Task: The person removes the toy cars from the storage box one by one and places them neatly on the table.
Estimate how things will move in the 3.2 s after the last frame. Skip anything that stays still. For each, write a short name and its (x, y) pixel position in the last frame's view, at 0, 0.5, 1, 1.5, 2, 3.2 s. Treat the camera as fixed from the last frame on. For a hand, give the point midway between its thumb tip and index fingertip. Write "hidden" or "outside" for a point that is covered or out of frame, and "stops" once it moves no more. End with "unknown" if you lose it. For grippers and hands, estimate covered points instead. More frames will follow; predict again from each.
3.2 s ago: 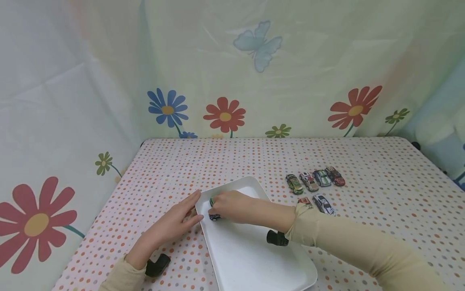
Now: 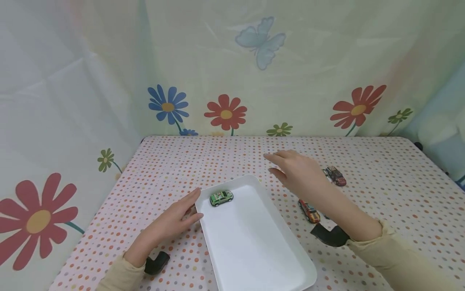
bright green toy car: (222, 198) (218, 199) (218, 200) (215, 202) (223, 196) (354, 185)
right hand: (277, 165) (231, 196) (230, 202) (226, 204) (233, 198) (361, 186)

